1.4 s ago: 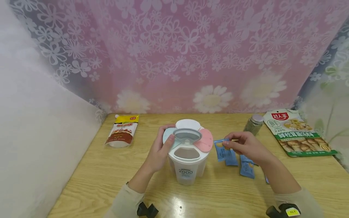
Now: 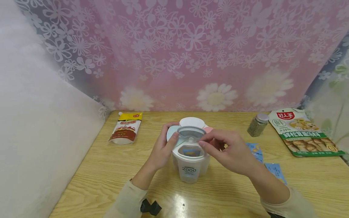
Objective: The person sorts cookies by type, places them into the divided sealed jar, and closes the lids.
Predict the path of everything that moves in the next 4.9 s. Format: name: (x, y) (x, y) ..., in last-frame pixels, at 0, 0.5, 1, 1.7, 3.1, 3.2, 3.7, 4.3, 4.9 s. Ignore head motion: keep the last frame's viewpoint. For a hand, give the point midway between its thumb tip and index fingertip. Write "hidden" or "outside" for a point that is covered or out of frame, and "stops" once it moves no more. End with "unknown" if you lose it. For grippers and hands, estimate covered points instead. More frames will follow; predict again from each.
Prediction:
small blue cookie packet: (236, 158) (236, 158) (236, 158) (236, 158) (234, 154) (233, 153) (232, 150) (228, 144) (203, 141)
right hand: (204, 145) (216, 141) (231, 140) (236, 147) (234, 148) (235, 146) (237, 144) (239, 138) (215, 136)

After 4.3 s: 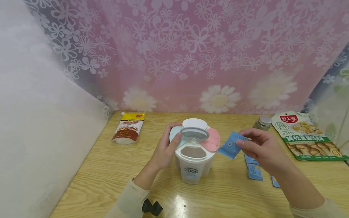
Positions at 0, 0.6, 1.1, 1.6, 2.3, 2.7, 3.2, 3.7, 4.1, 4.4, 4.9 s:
small blue cookie packet: (232, 145) (208, 141) (194, 147) hidden hidden hidden hidden hidden hidden hidden hidden
right hand: (242, 140) (219, 138) (206, 143) (208, 145) (233, 143) (238, 145) (246, 148) (250, 147) (253, 146) stops

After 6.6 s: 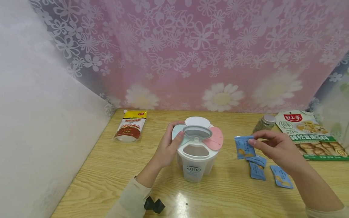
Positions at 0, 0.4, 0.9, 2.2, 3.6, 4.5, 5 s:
small blue cookie packet: (245, 147) (231, 146) (201, 141) (193, 154) stops
small blue cookie packet: (257, 160) (257, 160) (257, 160) (257, 160) (257, 160) (256, 156) (255, 151)
right hand: (254, 141) (244, 138) (216, 140) (251, 143) (257, 155) (254, 153) (257, 147)

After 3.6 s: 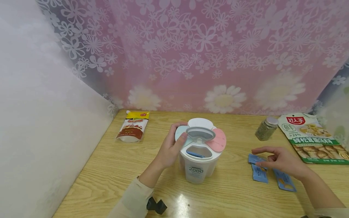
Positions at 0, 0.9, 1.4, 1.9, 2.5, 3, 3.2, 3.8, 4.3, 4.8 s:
small blue cookie packet: (257, 160) (258, 158) (257, 152) (255, 151) (246, 149) (234, 145) (221, 145) (199, 143) (195, 149) hidden
right hand: (259, 157) (256, 155) (260, 149) (260, 147) (254, 146) (243, 142) (231, 142) (208, 142) (204, 149) (207, 152)

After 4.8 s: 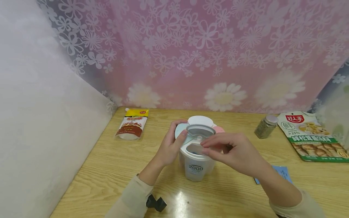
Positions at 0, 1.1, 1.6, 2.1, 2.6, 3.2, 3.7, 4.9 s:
small blue cookie packet: (257, 180) (257, 180) (257, 180) (257, 180) (257, 171) (257, 166) (257, 165) (238, 153)
right hand: (207, 150) (248, 155) (257, 162) (258, 168) (257, 167) (254, 164) (257, 162) (241, 150)

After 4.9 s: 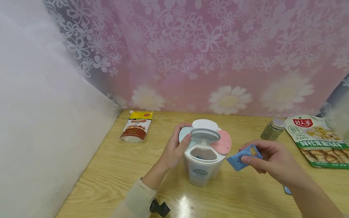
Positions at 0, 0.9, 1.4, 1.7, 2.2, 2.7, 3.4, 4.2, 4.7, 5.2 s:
small blue cookie packet: (244, 158) (216, 146) (199, 157) hidden hidden hidden hidden hidden hidden hidden
small blue cookie packet: (287, 189) (287, 189) (287, 189) (287, 189) (287, 189) (287, 189) (287, 189) (287, 189) (284, 182) (280, 178)
right hand: (247, 155) (219, 146) (212, 152) (216, 153) (243, 151) (262, 157) (270, 167) (285, 174) (286, 174) (282, 171)

